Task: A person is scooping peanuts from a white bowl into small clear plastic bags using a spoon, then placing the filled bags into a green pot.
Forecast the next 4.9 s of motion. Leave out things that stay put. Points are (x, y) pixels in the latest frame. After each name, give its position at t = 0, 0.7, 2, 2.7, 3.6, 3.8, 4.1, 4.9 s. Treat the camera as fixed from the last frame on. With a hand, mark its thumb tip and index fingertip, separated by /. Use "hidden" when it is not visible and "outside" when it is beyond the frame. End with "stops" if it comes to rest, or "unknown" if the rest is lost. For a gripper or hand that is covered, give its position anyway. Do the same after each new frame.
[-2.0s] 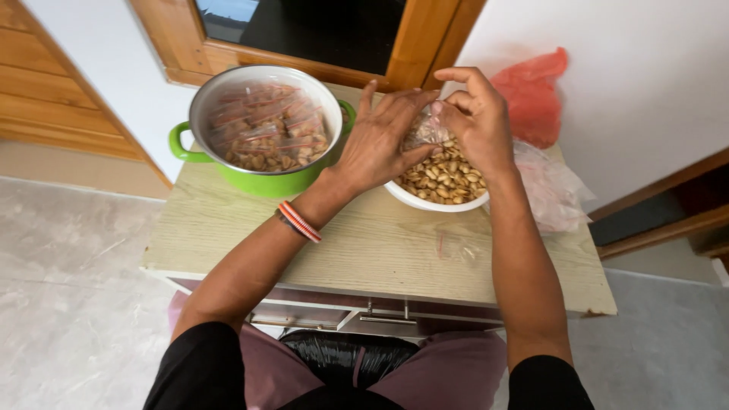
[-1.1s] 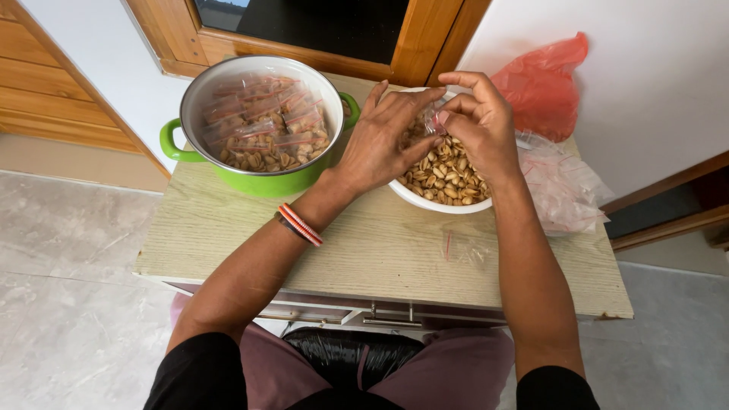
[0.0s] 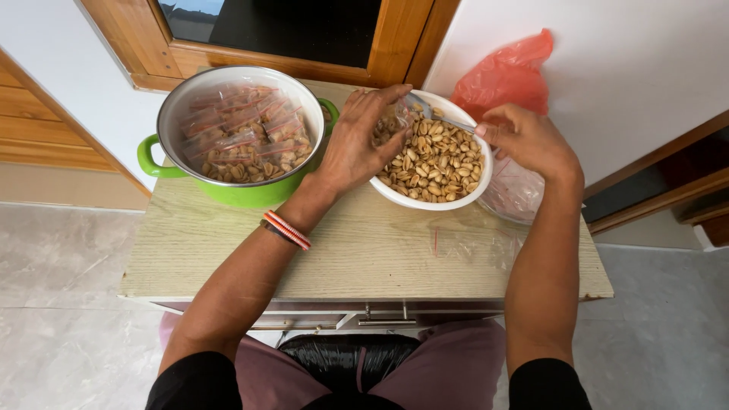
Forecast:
small clear plastic bag: (394, 118) (394, 120) (397, 122) (397, 125) (399, 130) (399, 130) (399, 131) (425, 125)
metal spoon: (453, 123) (468, 98) (516, 109) (469, 117) (480, 97) (476, 96) (477, 104) (495, 87)
left hand: (408, 133)/(408, 87) (407, 134)/(406, 91) (409, 140)/(406, 93) (412, 142)/(409, 97) (412, 149)/(414, 94) (413, 147)/(414, 94) (411, 149)/(413, 97) (434, 145)/(439, 90)
right hand: (477, 130)/(482, 120) (490, 84)/(488, 82) (573, 79)/(541, 93) (500, 85)/(482, 105) (519, 53)/(496, 82) (511, 50)/(492, 77) (515, 60)/(494, 86) (539, 41)/(511, 71)

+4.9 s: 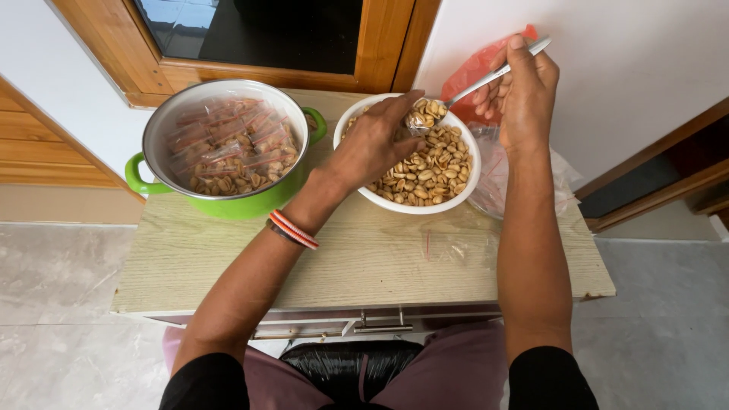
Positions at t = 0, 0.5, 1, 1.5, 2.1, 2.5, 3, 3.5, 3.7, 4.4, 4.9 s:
small clear plastic bag: (410, 126) (404, 125) (407, 125) (403, 123) (401, 122) (402, 120) (404, 119) (404, 123) (404, 122) (389, 108) (383, 105)
metal spoon: (476, 85) (471, 68) (470, 67) (463, 70) (476, 66) (471, 67) (485, 61) (470, 68) (478, 66) (475, 64) (456, 88)
left hand: (421, 146)/(422, 91) (419, 136)/(413, 88) (413, 137)/(412, 93) (415, 138)/(401, 87) (414, 136)/(404, 89) (419, 138)/(410, 91) (414, 136)/(409, 86) (414, 137)/(416, 94) (411, 135)/(412, 96) (404, 114)/(406, 81) (397, 109)/(394, 82)
right hand: (516, 37)/(491, 68) (504, 4)/(488, 43) (496, 7)/(481, 44) (490, 11)/(477, 48) (500, 8)/(485, 45) (490, 15)/(477, 49) (518, 4)/(498, 41) (488, 17)/(473, 56) (508, 11)/(490, 46) (493, 25)/(471, 58) (457, 41)/(447, 72)

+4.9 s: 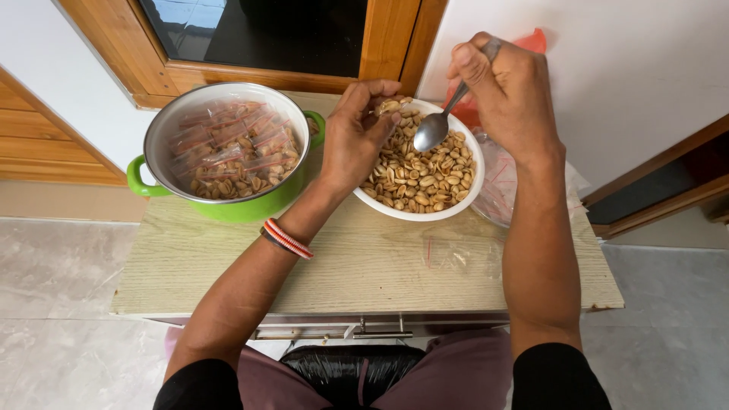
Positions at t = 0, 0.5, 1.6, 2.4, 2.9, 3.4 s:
small clear plastic bag: (385, 112) (381, 109) (393, 113) (387, 114) (388, 113) (399, 117)
metal spoon: (458, 96) (459, 83) (456, 93) (434, 95) (423, 107) hidden
left hand: (399, 116)/(396, 88) (388, 114)/(389, 85) (385, 100)/(403, 90) (373, 92)/(370, 90) (375, 91)/(372, 91) (382, 103)/(394, 95)
right hand: (458, 49)/(449, 79) (441, 66)/(435, 62) (417, 86)/(420, 86) (395, 107)/(408, 76) (414, 88)/(409, 86) (408, 91)/(407, 94)

